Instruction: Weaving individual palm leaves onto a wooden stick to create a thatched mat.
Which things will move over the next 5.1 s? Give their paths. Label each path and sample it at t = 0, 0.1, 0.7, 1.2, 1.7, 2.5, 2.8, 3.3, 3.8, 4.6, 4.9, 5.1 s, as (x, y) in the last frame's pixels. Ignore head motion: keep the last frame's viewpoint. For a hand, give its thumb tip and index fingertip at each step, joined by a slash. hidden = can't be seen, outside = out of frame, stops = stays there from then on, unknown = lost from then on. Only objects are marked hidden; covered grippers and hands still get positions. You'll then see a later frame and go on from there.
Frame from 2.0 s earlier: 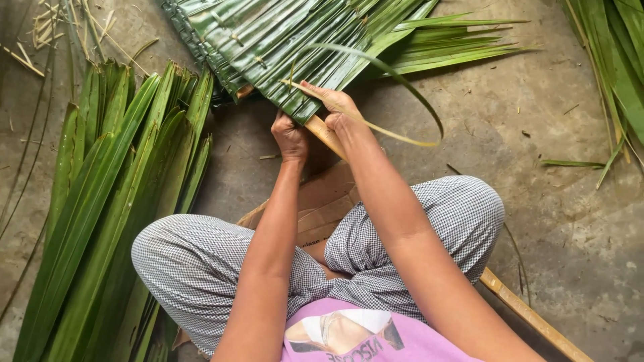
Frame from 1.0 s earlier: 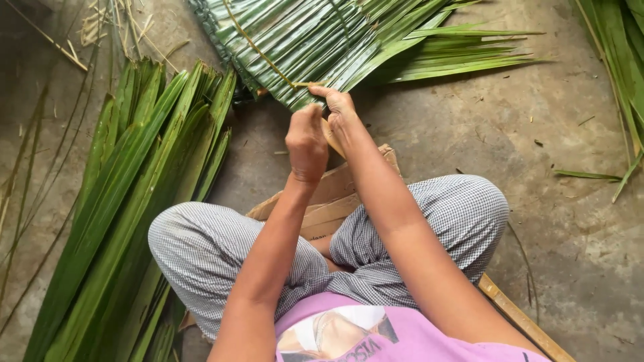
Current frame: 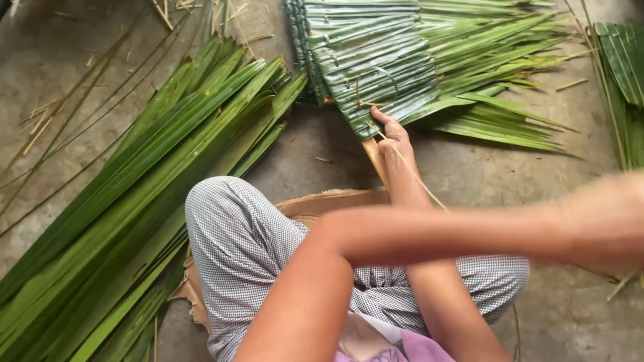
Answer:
palm thatch mat on wooden stick: (377, 62) (382, 72) (386, 79) (386, 76) (375, 72) (383, 76) (380, 74) (380, 74) (375, 73) (373, 68) (375, 78) (376, 85)
thin stitching strip: (418, 181) (445, 198) (433, 59) (437, 62) (475, 95) (510, 59) (450, 122) (438, 97) (420, 124) (403, 138) (397, 145) (397, 145)
left hand: outside/(643, 191) (610, 110)/(643, 88) (360, 81)/(358, 79) (357, 87)/(354, 87) (377, 133)/(381, 122) (403, 138)/(415, 129) (436, 189)/(449, 178) (422, 175)/(434, 168) (427, 189)/(435, 190) (321, 149)/(316, 131) (295, 110)/(286, 97) (285, 101)/(280, 92)
right hand: (380, 138)/(374, 109) (375, 134)/(369, 109) (372, 118)/(372, 118) (371, 120)/(370, 118) (372, 115)/(370, 122) (377, 123)/(374, 114) (373, 105)/(368, 117) (383, 123)/(375, 116) (368, 98)/(373, 106) (394, 110)/(383, 128) (399, 159)/(399, 155) (398, 185)/(408, 174)

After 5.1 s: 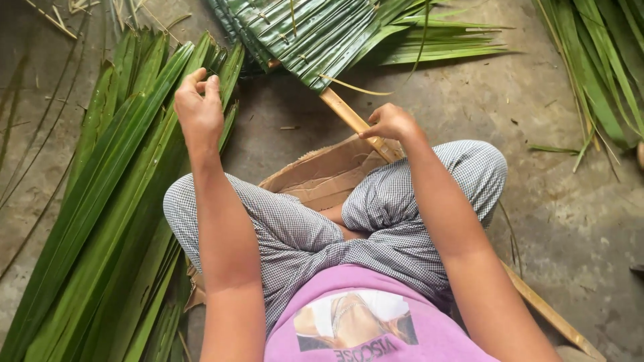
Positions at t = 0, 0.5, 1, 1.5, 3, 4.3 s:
palm thatch mat on wooden stick: (310, 36) (346, 89) (345, 86) (310, 69) (307, 57) (307, 45)
left hand: (217, 79)/(207, 71) (209, 76)/(214, 86) (216, 73)/(219, 88) (126, 145)/(135, 141) (133, 174)/(125, 163) (119, 169)/(96, 163)
right hand: (362, 136)/(370, 122) (378, 132)/(375, 113) (360, 113)/(360, 95) (353, 118)/(360, 93) (355, 117)/(364, 102) (356, 118)/(363, 104)

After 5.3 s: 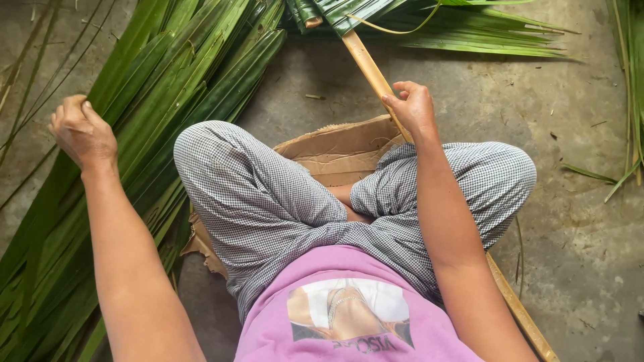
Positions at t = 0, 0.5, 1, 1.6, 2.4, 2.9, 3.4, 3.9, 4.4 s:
pair of long palm leaves: hidden (137, 115) (127, 113) (124, 109) (190, 75) (272, 79) (277, 81) (273, 86) (275, 87)
left hand: (87, 109)/(88, 101) (164, 123)/(148, 113) (154, 106)/(148, 104) (143, 108)/(144, 101) (186, 59)/(209, 56) (322, 67)/(335, 65) (346, 67)/(353, 57) (344, 52)/(338, 40) (351, 65)/(349, 64)
right hand: (386, 100)/(395, 86) (385, 102)/(395, 87) (383, 100)/(394, 86) (383, 101)/(393, 88) (381, 102)/(390, 87) (376, 94)/(378, 90) (371, 81)/(361, 74) (386, 77)/(384, 64) (441, 66)/(406, 58)

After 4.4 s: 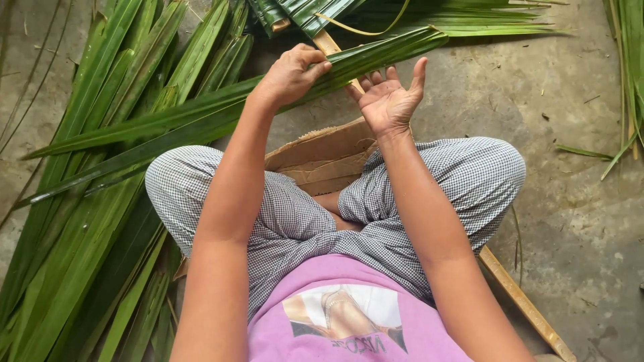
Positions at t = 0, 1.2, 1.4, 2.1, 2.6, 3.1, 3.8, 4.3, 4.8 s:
palm thatch mat on wooden stick: (317, 14) (317, 14) (317, 14) (317, 14) (317, 14) (317, 14) (330, 6) (330, 5) (329, 11)
thin stitching strip: (370, 33) (370, 33) (370, 33) (370, 33) (370, 33) (370, 33) (362, 47) (333, 66) (353, 51)
pair of long palm leaves: (247, 103) (254, 109) (255, 109) (254, 114) (261, 97) (264, 97) (266, 98) (267, 101) (263, 108)
left hand: (327, 67)/(326, 65) (314, 80)/(330, 53) (316, 80)/(333, 53) (319, 81)/(332, 59) (320, 92)/(318, 55) (320, 90)/(319, 54) (320, 91)/(319, 55) (324, 96)/(321, 58) (323, 96)/(321, 59)
right hand: (424, 63)/(386, 55) (371, 71)/(371, 72) (372, 71)/(370, 71) (377, 71)/(378, 73) (382, 33)/(385, 34) (379, 23)/(379, 24) (349, 43)/(348, 41) (354, 42)/(356, 43) (347, 45)/(347, 42)

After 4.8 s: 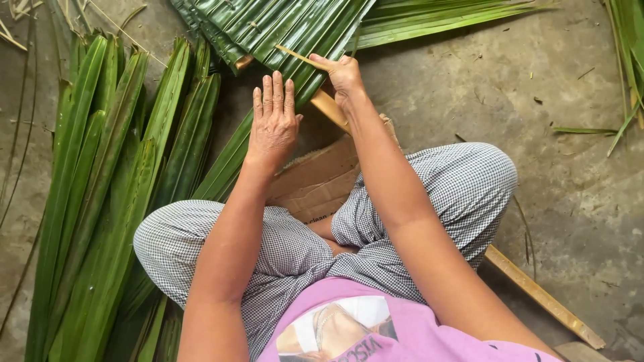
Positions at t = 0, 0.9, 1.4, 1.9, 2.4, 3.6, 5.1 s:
pair of long palm leaves: (241, 141) (244, 139) (256, 141) (258, 127) (268, 107) (335, 44) (332, 46)
left hand: (299, 116)/(288, 82) (273, 109)/(274, 107) (287, 89)/(288, 114) (293, 70)/(294, 83) (292, 68)/(292, 77) (287, 78)/(285, 84) (284, 78)/(285, 86)
right hand: (313, 61)/(312, 57) (313, 63)/(312, 57) (312, 64)/(310, 62) (310, 65)/(311, 62) (310, 58)/(325, 66) (347, 37)/(378, 19) (328, 63)/(339, 48)

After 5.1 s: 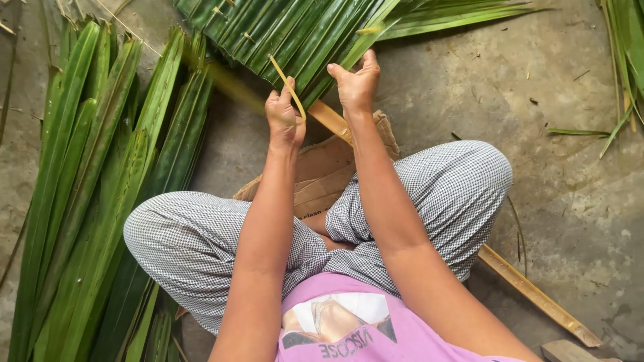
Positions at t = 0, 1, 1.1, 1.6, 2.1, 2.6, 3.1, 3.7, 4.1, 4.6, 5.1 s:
pair of long palm leaves: (337, 52) (338, 55) (337, 54) (345, 51) (341, 50) (338, 47) (340, 45) (329, 47) (325, 46) (329, 44) (333, 44)
left hand: (287, 83)/(288, 91) (290, 82)/(287, 104) (292, 83)/(294, 90) (283, 84)/(296, 83) (266, 87)/(284, 79) (270, 85)/(287, 81) (267, 83)/(286, 81) (274, 71)/(280, 88) (274, 69)/(279, 85) (276, 68)/(278, 76) (222, 21)/(214, 11)
right hand: (332, 70)/(344, 55) (328, 37)/(328, 56) (329, 41)/(327, 51) (334, 50)/(332, 54) (331, 45)/(329, 50) (328, 37)/(326, 44) (327, 35)/(324, 45) (322, 28)/(321, 34) (319, 28)/(317, 37) (298, 56)/(297, 61) (300, 53)/(300, 56)

